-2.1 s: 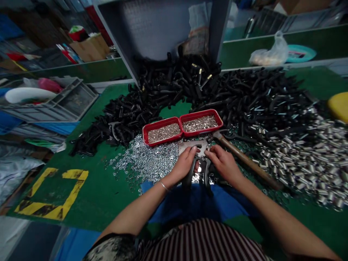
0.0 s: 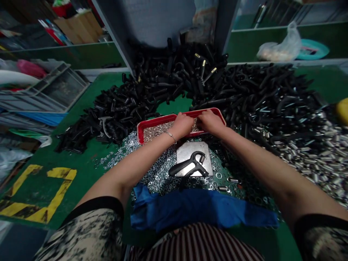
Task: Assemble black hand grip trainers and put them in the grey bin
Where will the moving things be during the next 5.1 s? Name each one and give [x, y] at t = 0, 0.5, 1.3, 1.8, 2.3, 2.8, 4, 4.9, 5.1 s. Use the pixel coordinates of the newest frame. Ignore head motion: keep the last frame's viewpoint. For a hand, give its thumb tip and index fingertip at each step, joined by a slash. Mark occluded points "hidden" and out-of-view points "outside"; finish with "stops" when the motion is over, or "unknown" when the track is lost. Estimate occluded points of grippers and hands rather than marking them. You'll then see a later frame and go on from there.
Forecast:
wooden-handled hammer: [245, 163] [245, 163] [245, 163] [245, 163] [241, 154] [223, 174] [253, 160] stops
red-handled screwdriver: hidden hidden hidden hidden [222, 147] [222, 147] [221, 140] [207, 143] [204, 148]
black hand grip trainer: [190, 165] [190, 165] [197, 165] [199, 165] [197, 163] stops
black hooked grip handle: [182, 165] [182, 165] hidden hidden hidden hidden [201, 165] stops
left hand: [192, 123]/[192, 124] [191, 120]/[190, 119] [197, 158]/[194, 160] [200, 166]/[197, 163] [198, 171]/[198, 160] [198, 170]/[190, 149] [192, 163]/[189, 152] stops
right hand: [199, 123]/[199, 122] [205, 118]/[203, 115] [206, 153]/[208, 154] [207, 156]/[206, 155] [232, 154]/[232, 150] [222, 172]/[222, 170] [224, 143]/[226, 139] [200, 144]/[203, 143] [194, 150]/[198, 148]

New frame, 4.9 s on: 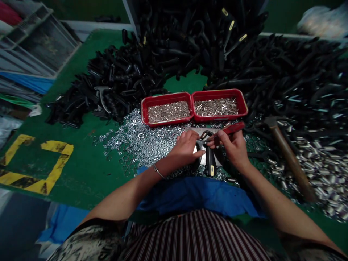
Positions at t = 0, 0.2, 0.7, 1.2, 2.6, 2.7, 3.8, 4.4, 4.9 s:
red-handled screwdriver: [226, 131] [221, 136] [227, 127] [224, 131] [211, 129] [207, 132] hidden hidden [232, 133]
left hand: [203, 151]/[200, 139] [203, 152]/[200, 140] [203, 151]/[200, 140] [203, 151]/[200, 140] [200, 151]/[199, 141] [200, 151]/[199, 141] [160, 109]/[160, 110] [204, 143]/[200, 143] [202, 148]/[203, 143]
right hand: [219, 131]/[220, 130] [210, 138]/[213, 136] [223, 128]/[224, 131] [217, 133]/[217, 135] [202, 140]/[202, 136] [201, 140]/[202, 136] [175, 109]/[175, 110] [209, 136]/[211, 138] [205, 145]/[205, 146]

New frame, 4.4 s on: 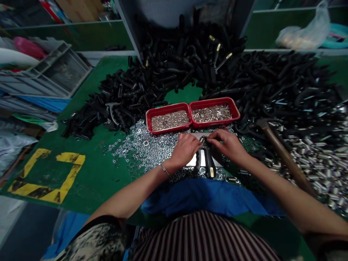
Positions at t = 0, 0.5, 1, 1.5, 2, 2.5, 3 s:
wooden-handled hammer: [284, 154] [284, 154] [284, 154] [290, 144] [242, 159] [235, 163] [246, 169]
left hand: [203, 146]/[200, 146] [202, 150]/[202, 146] [181, 126]/[183, 123] [170, 117]/[170, 118] [174, 119]/[175, 119] [192, 135]/[191, 137] [204, 135]/[202, 136]
right hand: [207, 139]/[208, 141] [204, 148]/[204, 149] [217, 148]/[212, 144] [284, 143]/[284, 140] [234, 161]/[230, 157] [226, 159]/[230, 166] [238, 156]/[233, 159]

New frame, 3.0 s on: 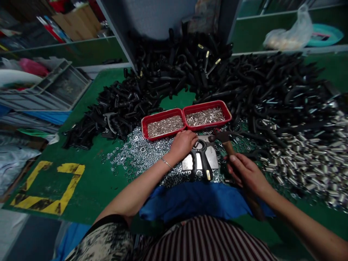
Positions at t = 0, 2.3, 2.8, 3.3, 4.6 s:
wooden-handled hammer: [238, 170] [249, 181] [259, 196] stops
black hand grip trainer: [200, 158] [112, 142] [102, 186] stops
black hooked grip handle: [206, 162] hidden [104, 190] stops
black slotted grip handle: hidden hidden hidden [158, 156] [174, 143]
left hand: [198, 138]/[197, 140] [126, 142]/[117, 139] unknown
right hand: [230, 157]/[227, 161] [247, 180]/[238, 168] [286, 141]/[278, 137] [273, 144]/[267, 138] [234, 141]/[233, 140]

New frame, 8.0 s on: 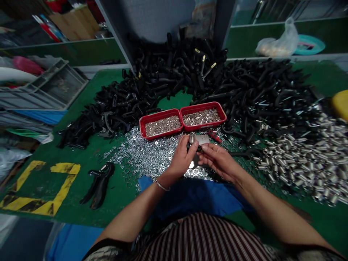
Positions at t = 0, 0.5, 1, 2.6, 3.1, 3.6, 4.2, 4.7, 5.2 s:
black slotted grip handle: [193, 149] [193, 151] [191, 145] [185, 151] [189, 153] [190, 150] [191, 146] [192, 148] [197, 154]
small steel spring: [192, 139] [196, 143] [188, 130] [179, 133] [181, 134] [185, 136] [190, 137] [191, 140] [203, 149]
black-knobbed adjusting screw: hidden hidden hidden hidden [203, 147] [201, 151] [196, 145] [196, 149] hidden
left hand: [197, 142]/[196, 144] [201, 148]/[199, 149] [194, 132]/[196, 136] [184, 135]/[187, 139] [188, 135]/[191, 140] unknown
right hand: [201, 147]/[199, 149] [202, 151]/[198, 159] [236, 132]/[233, 133] unknown

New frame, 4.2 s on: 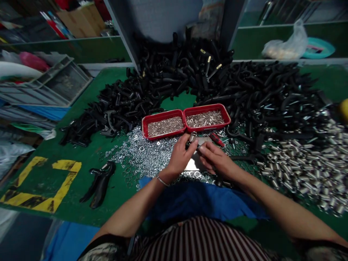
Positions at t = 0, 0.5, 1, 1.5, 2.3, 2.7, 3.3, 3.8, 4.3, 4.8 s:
wooden-handled hammer: hidden hidden hidden [250, 190] [247, 173] [243, 159] [237, 160] [243, 162] stops
black slotted grip handle: [193, 148] [194, 150] [198, 156] [190, 154] [195, 154] [195, 155] [195, 156] [197, 158] [205, 157] [206, 169]
small steel spring: [192, 138] [193, 142] [205, 151] [204, 150] [205, 151] [205, 151] [206, 153] [215, 158] [222, 157] [209, 146]
black hooked grip handle: hidden hidden hidden hidden hidden hidden hidden hidden [179, 85] [187, 165]
left hand: [198, 140]/[194, 144] [198, 144]/[199, 144] [207, 149]/[204, 145] [195, 120]/[195, 121] [198, 145]/[196, 148] [204, 162]/[198, 140] [196, 150]/[193, 127] [175, 95]/[181, 91] [172, 89]/[172, 83] [190, 138]/[193, 144]
right hand: [199, 148]/[202, 155] [200, 152]/[201, 162] [220, 159]/[220, 163] [242, 187]/[241, 181] [235, 164]/[235, 169] [231, 159]/[229, 155] [219, 154]/[214, 146] [214, 158]/[211, 151] [219, 153]/[219, 150] [208, 150]/[210, 154]

